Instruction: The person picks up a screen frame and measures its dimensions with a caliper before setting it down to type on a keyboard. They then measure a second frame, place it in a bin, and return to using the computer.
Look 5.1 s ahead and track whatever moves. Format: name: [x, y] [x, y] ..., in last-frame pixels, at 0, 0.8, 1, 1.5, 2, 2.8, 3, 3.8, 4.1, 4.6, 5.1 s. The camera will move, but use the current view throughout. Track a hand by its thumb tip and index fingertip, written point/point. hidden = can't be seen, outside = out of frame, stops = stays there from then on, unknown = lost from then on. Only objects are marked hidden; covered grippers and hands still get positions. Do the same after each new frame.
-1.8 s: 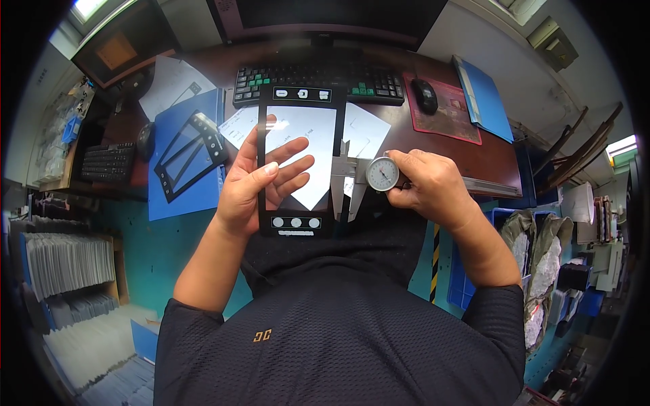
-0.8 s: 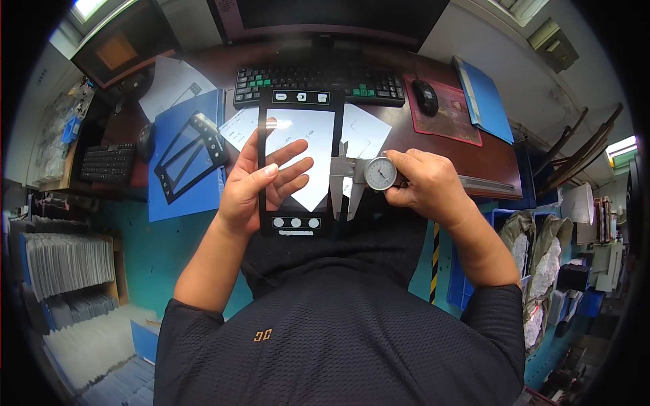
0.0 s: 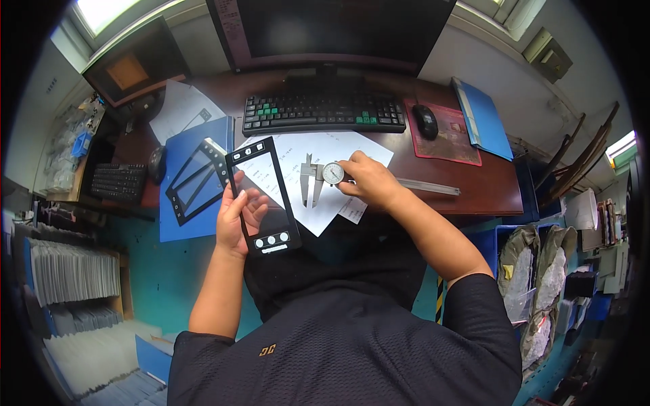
black-bordered glass screen frame: [262, 196] [226, 259] [218, 262] [252, 260] [264, 260] [263, 265] [264, 269] [262, 271] [266, 268] [272, 265] [276, 269]
left hand: [243, 193]/[240, 173] [212, 239]/[242, 220] [204, 250]/[242, 227] [236, 247]/[282, 239] [251, 244]/[294, 238] [249, 254]/[290, 247] [250, 259]/[292, 251] [257, 255]/[288, 253] [262, 251]/[293, 251] [264, 250]/[299, 249] [280, 243]/[304, 249]
right hand: [344, 184]/[342, 168] [277, 131]/[285, 114] [346, 101]/[354, 89] [422, 124]/[425, 106] [422, 126]/[423, 108] [418, 120]/[427, 101] [364, 122]/[369, 103] [276, 116]/[292, 96] [326, 126]/[338, 112] [378, 130]/[390, 120] [380, 115]/[393, 108]

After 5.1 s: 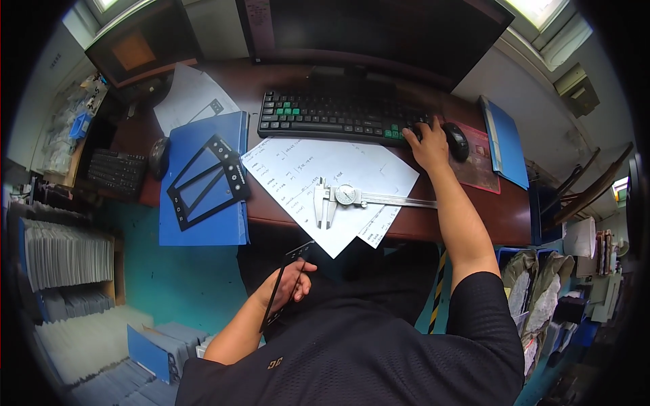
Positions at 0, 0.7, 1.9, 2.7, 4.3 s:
metal dial caliper: [346, 195] [346, 195] [370, 207] [420, 228] [389, 244]
black-bordered glass screen frame: [284, 287] [281, 284] [263, 285] [262, 220] [268, 249]
left hand: [291, 262]/[315, 268] [264, 268]/[309, 259] [248, 290]/[271, 267] [258, 244]/[257, 221] [272, 272]/[283, 238]
right hand: [407, 130]/[421, 123] [423, 138]/[434, 131] [384, 224]/[387, 201] [417, 242]/[415, 221] [401, 251]/[392, 218]

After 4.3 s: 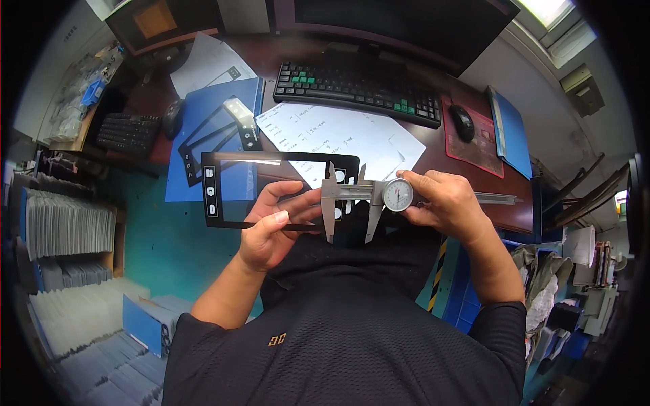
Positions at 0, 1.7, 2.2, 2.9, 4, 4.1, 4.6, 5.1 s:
metal dial caliper: [398, 195] [396, 194] [394, 193] [387, 176] [404, 170] [395, 171] [404, 187] [410, 192]
black-bordered glass screen frame: [279, 192] [282, 188] [280, 187] [335, 222] [315, 167] [311, 167] [313, 168] [297, 162]
left hand: [282, 216]/[295, 183] [285, 211]/[300, 180] [285, 210]/[301, 181] [315, 236]/[335, 233] [270, 186]/[326, 176] [281, 179]/[326, 171] [308, 165]/[322, 165] [300, 189]/[296, 150]
right hand: [408, 208]/[401, 171] [407, 205]/[400, 171] [404, 205]/[399, 171] [379, 212]/[387, 196] [379, 193]/[388, 179] [373, 190]/[381, 179] [398, 206]/[397, 191] [414, 207]/[419, 174]

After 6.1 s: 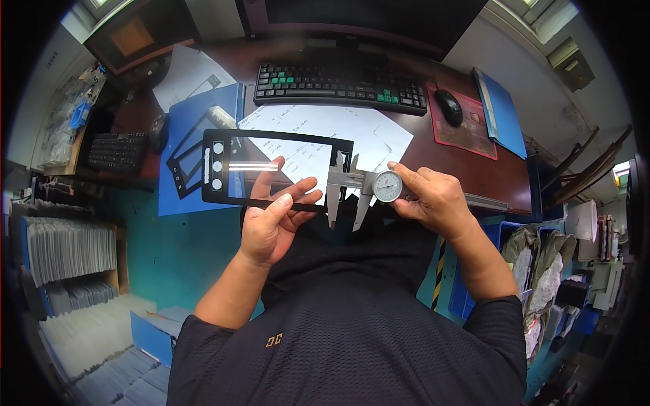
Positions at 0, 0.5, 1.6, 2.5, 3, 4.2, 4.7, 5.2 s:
metal dial caliper: [387, 187] [387, 186] [401, 176] [387, 170] [385, 183] [380, 186] [379, 183] [414, 171]
black-bordered glass screen frame: [277, 171] hidden [272, 161] [326, 186] [323, 182] [322, 187] [323, 184] [334, 187]
right hand: [396, 199]/[392, 162] [399, 199]/[394, 163] [404, 190]/[404, 161] [396, 184]/[398, 159] [395, 195]/[396, 171] [387, 198]/[391, 174] [387, 195]/[390, 171] [416, 184]/[419, 166]

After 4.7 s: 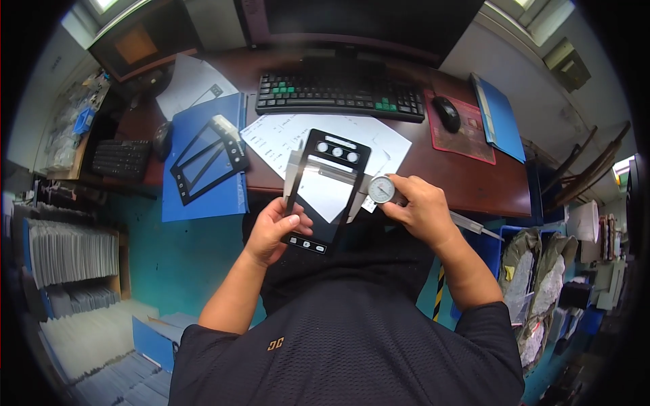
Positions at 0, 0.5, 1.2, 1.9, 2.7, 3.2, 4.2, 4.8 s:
metal dial caliper: [381, 190] [416, 178] [406, 202] [401, 204] [394, 197] [394, 198] [389, 194] [387, 194]
black-bordered glass screen frame: [326, 191] [344, 192] [323, 193] [319, 192] [314, 189] [313, 189] [308, 190] [306, 193]
left hand: [298, 218]/[301, 208] [290, 218]/[301, 208] [269, 178]/[279, 182] [264, 183]/[271, 181] [257, 176]/[262, 176] [259, 181]/[262, 179] [258, 182]/[259, 177] [261, 187]/[260, 174]
right hand: [388, 202]/[391, 178] [417, 191]/[420, 174] [411, 212]/[411, 192] [409, 216]/[411, 195] [403, 210]/[407, 190] [402, 211]/[404, 188] [399, 206]/[400, 183] [398, 205]/[399, 182]

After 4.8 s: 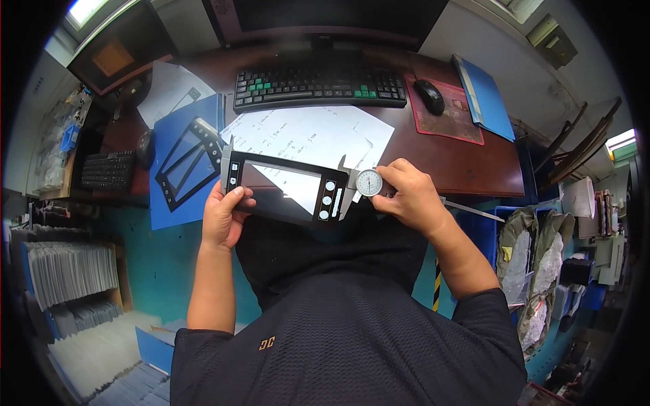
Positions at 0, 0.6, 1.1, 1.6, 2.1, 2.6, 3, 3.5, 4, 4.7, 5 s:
metal dial caliper: [369, 183] [353, 205] [327, 154] [329, 144] [322, 146] stops
black-bordered glass screen frame: [285, 189] [221, 140] [259, 133] [207, 163] [180, 163] [341, 180] [363, 190] [522, 262] stops
stack of black glass screen frames: [190, 163] [190, 163] [190, 163] [193, 159] [179, 169] [365, 193] [375, 199] [522, 264] stops
left hand: [241, 187]/[239, 175] [215, 176]/[225, 171] [224, 166]/[233, 164] [190, 192]/[167, 160] [170, 175]/[162, 158] [366, 236]/[375, 192] [394, 256]/[406, 208] [344, 257]/[352, 236] [304, 224]/[312, 212] [260, 82]/[250, 71] [268, 87]/[258, 73]
right hand: [381, 193]/[380, 170] [367, 213]/[368, 198] [335, 167]/[334, 148] [339, 154]/[338, 136] [292, 214]/[290, 187] [403, 219]/[397, 213] [423, 240]/[420, 239] [503, 254]/[493, 248] [445, 159]/[450, 151] [423, 95]/[432, 77] [424, 96]/[431, 78]

